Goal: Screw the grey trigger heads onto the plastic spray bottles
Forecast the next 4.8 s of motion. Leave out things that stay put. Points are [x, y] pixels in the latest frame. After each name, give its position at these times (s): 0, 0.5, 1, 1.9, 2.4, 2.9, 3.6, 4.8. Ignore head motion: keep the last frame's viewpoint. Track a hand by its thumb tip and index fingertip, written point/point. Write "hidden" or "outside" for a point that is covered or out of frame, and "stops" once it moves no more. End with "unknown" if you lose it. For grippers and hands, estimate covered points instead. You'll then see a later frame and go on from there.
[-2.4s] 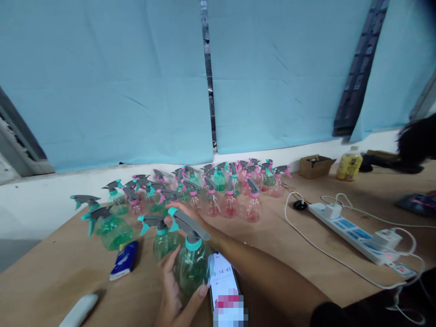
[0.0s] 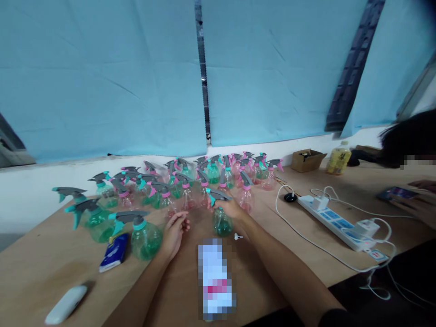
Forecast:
green spray bottle with grey trigger head: [145, 237] [145, 237] [145, 237] [145, 237] [134, 244] [129, 252] stops
green spray bottle with grey trigger head: [222, 216] [222, 217] [220, 213] [217, 213] [216, 213] [216, 212] [206, 209] [152, 227]
left hand: [186, 216]/[187, 214] [188, 217]/[189, 215] [191, 218]/[193, 217] [183, 216]/[184, 215] [170, 219]/[160, 218] [187, 219]/[186, 219] [206, 230]/[207, 232] [201, 236]/[203, 236]
right hand: [215, 206]/[210, 204] [215, 206]/[210, 206] [216, 201]/[214, 195] [214, 206]/[213, 200] [214, 206]/[213, 200] [214, 206]/[213, 201] [212, 201]/[211, 194] [155, 218]/[154, 200]

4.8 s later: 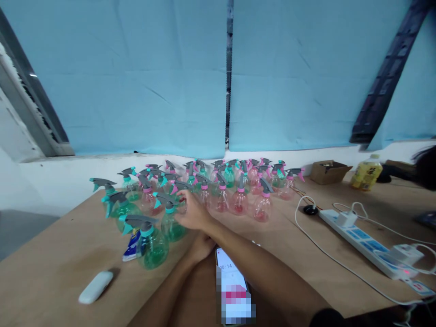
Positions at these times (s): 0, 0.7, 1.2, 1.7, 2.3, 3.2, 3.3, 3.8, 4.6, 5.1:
pink spray bottle with grey trigger head: hidden [195, 206] [227, 209] [228, 214] [230, 213] [230, 214] [229, 214] [228, 213] [202, 210] [191, 209]
left hand: [219, 236]/[220, 236] [223, 230]/[225, 233] [221, 228]/[221, 235] [221, 226]/[221, 233] [221, 227]/[221, 232] [221, 227]/[221, 233] [221, 227]/[221, 233] [221, 228]/[222, 234] [215, 229]/[218, 236] [207, 224]/[209, 227]
right hand: [177, 212]/[178, 195] [191, 193]/[189, 192] [221, 191]/[225, 181] [223, 202]/[219, 201] [227, 201]/[223, 201] [224, 202]/[221, 202] [224, 202]/[221, 202] [222, 202]/[221, 203] [199, 202]/[196, 197] [187, 201]/[186, 198]

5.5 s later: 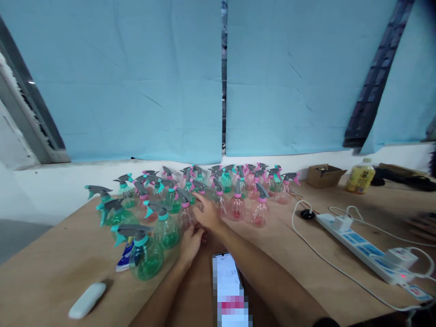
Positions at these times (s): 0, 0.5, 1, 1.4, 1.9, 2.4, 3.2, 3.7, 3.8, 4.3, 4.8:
pink spray bottle with grey trigger head: [205, 200] [204, 200] [217, 185] [233, 212] [234, 218] [237, 220] [236, 220] [235, 220] [234, 220] [222, 220] [207, 207]
left hand: [205, 228]/[205, 223] [206, 227]/[203, 220] [207, 226]/[205, 220] [208, 227]/[206, 220] [209, 227]/[207, 221] [210, 228]/[208, 223] [208, 225]/[207, 237] stops
right hand: [197, 207]/[191, 194] [199, 188]/[201, 186] [214, 165]/[214, 166] [220, 195]/[220, 192] [227, 205]/[221, 201] [231, 207]/[225, 202] [229, 207]/[224, 205] [228, 207]/[224, 205] [227, 207]/[223, 205] [214, 206]/[211, 203] [202, 196]/[201, 192]

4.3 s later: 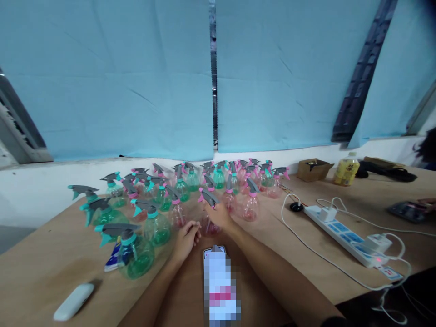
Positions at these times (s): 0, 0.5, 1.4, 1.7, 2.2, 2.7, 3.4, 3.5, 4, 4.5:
pink spray bottle with grey trigger head: [213, 216] [198, 204] [194, 206] stops
pink spray bottle with grey trigger head: [212, 198] [212, 198] [212, 198] [212, 198] [211, 197] [211, 197] [211, 184] [212, 183] [216, 216] [217, 222]
left hand: [200, 223]/[201, 230] [202, 224]/[201, 233] [203, 225]/[202, 234] [203, 225]/[202, 234] [203, 225]/[203, 234] [203, 225]/[204, 233] [203, 225]/[203, 219] [203, 225]/[204, 219] [205, 226]/[206, 223] [205, 226]/[207, 226]
right hand: [205, 203]/[202, 200] [192, 194]/[192, 189] [190, 189]/[189, 189] [187, 190]/[191, 186] [205, 173]/[204, 165] [207, 186]/[210, 175] [210, 172]/[208, 165] [210, 171]/[208, 161] [210, 201]/[206, 192] [210, 210]/[207, 207]

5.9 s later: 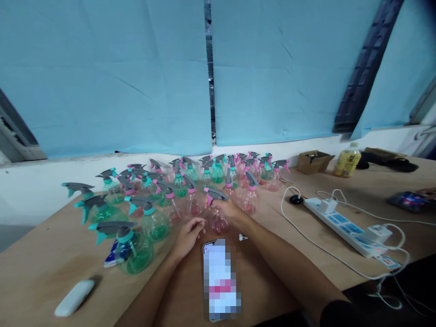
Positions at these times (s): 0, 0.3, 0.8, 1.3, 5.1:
pink spray bottle with grey trigger head: [218, 214] [218, 214] [215, 202] [211, 198] [212, 199]
right hand: [213, 204]/[207, 203] [212, 204]/[208, 204] [212, 198]/[215, 182] [205, 192]/[213, 176] unknown

